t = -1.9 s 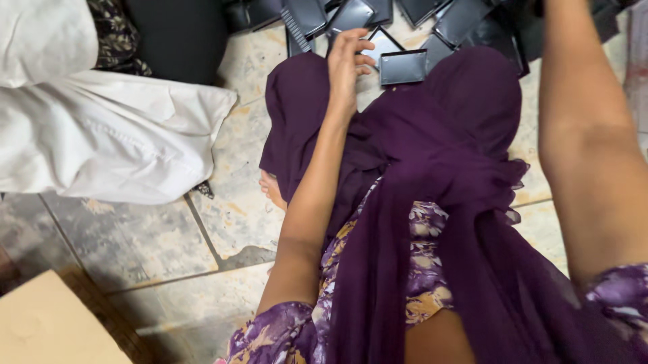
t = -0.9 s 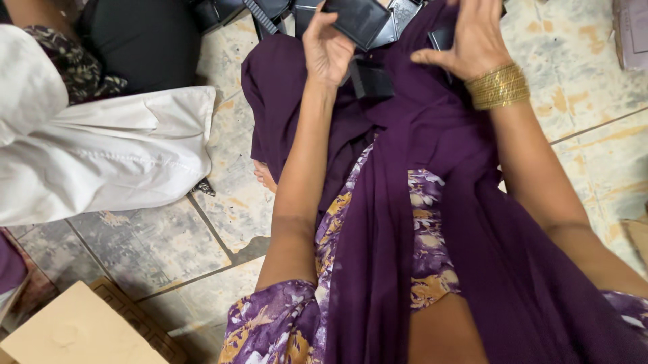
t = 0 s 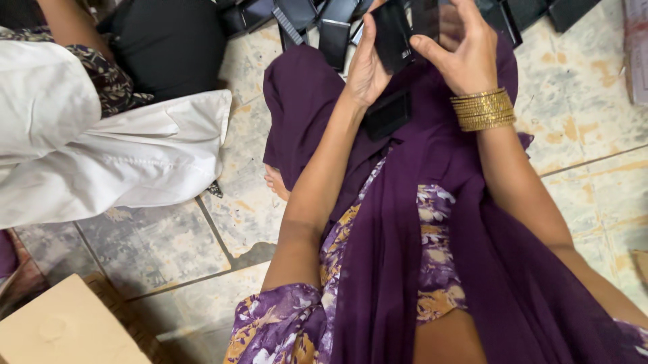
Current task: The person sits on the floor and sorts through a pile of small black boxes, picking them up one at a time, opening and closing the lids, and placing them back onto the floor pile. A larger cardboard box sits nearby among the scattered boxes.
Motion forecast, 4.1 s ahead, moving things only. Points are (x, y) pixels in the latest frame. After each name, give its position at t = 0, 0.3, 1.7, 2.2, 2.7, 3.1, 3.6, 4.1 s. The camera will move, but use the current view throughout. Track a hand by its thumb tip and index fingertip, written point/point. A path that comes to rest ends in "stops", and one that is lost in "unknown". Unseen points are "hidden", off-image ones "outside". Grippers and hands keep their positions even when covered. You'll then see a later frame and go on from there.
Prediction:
black plastic box tray: (387, 114) (387, 114) (387, 114) (356, 73) (326, 33) (356, 32) (393, 49) (381, 47)
black plastic box lid: (425, 20) (408, 25) hidden hidden hidden hidden hidden hidden
glossy printed box lid: hidden hidden hidden hidden (386, 35) (486, 48) (412, 40) (393, 44)
right hand: (411, 46)/outside (394, 57)/outside unknown

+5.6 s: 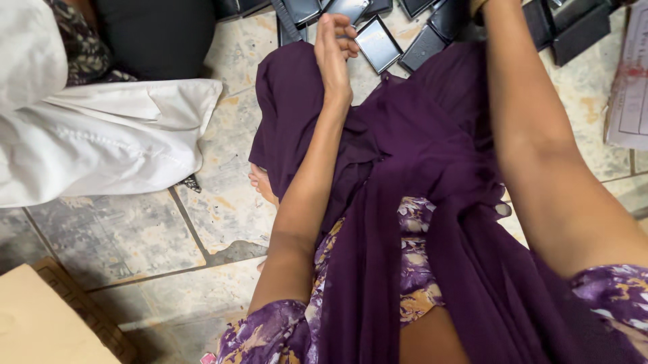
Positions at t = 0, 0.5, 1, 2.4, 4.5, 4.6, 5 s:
black plastic box tray: hidden (412, 41) (392, 53) (383, 60) hidden hidden hidden
black plastic box lid: hidden hidden (527, 54) (399, 53) hidden hidden hidden
black plastic box tray: hidden hidden hidden hidden hidden (334, 23) (383, 63)
black plastic box lid: hidden hidden hidden hidden (482, 56) (484, 60) (405, 54)
left hand: (325, 20)/(346, 23) (372, 22)/(401, 22) (374, 22)/(404, 28) (362, 23)/(383, 10) unknown

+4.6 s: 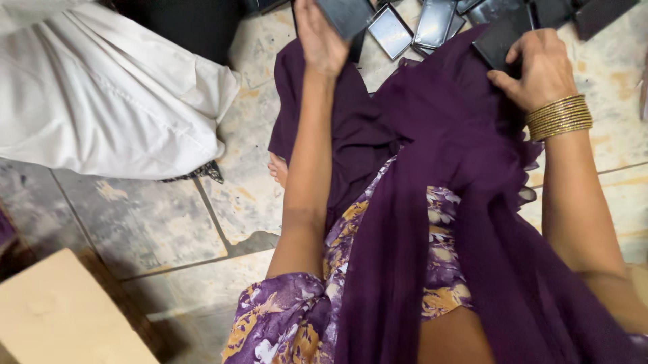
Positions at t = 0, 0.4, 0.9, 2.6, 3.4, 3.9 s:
black plastic box tray: (346, 14) (395, 49) (390, 48) hidden hidden hidden
black plastic box lid: (501, 42) (416, 35) (409, 42) hidden hidden hidden
left hand: outside (377, 23)/(397, 3) (366, 22)/(386, 6) (414, 21)/(421, 8) (397, 11)/(426, 9) (401, 17)/(417, 1)
right hand: (496, 75)/(523, 58) (407, 65)/(435, 9) (409, 72)/(440, 20) unknown

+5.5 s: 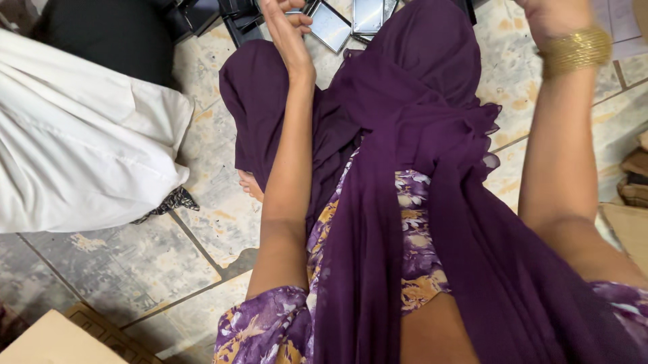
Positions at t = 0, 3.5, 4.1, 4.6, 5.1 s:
black plastic box tray: hidden hidden (346, 11) outside (310, 0)
left hand: (269, 0)/outside outside outside outside outside

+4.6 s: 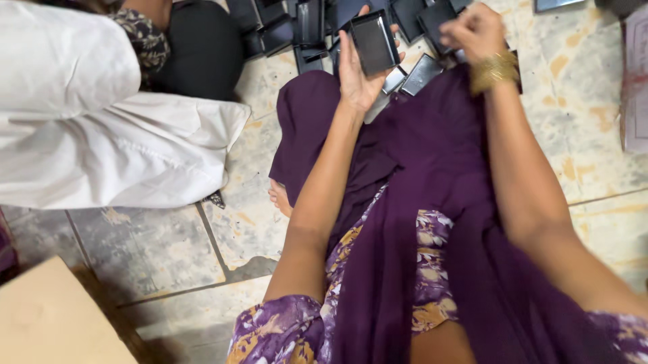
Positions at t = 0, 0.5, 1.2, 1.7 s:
black plastic box tray: (373, 42) (371, 51) (367, 53) (390, 63)
black plastic box lid: hidden (503, 72) (487, 73) (443, 59)
left hand: (339, 29)/(368, 5) (344, 27)/(373, 13) (339, 31)/(365, 17) (367, 42)/(391, 30)
right hand: (433, 6)/(443, 9) (409, 36)/(426, 19) (478, 98)/(503, 45) (429, 93)/(462, 50)

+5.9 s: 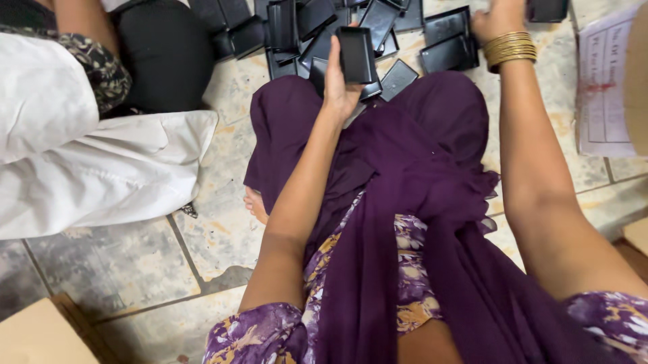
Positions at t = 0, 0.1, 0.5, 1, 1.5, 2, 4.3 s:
black plastic box tray: (355, 55) (355, 54) (352, 53) (378, 61) (371, 66) (362, 102) hidden
black plastic box lid: hidden hidden (462, 54) (408, 49) (385, 64) (365, 96) hidden
left hand: (333, 37)/(356, 26) (332, 36)/(356, 26) (330, 32)/(350, 20) (362, 46)/(375, 26) (361, 53)/(372, 36) (334, 56)/(347, 71) (329, 27)/(348, 10)

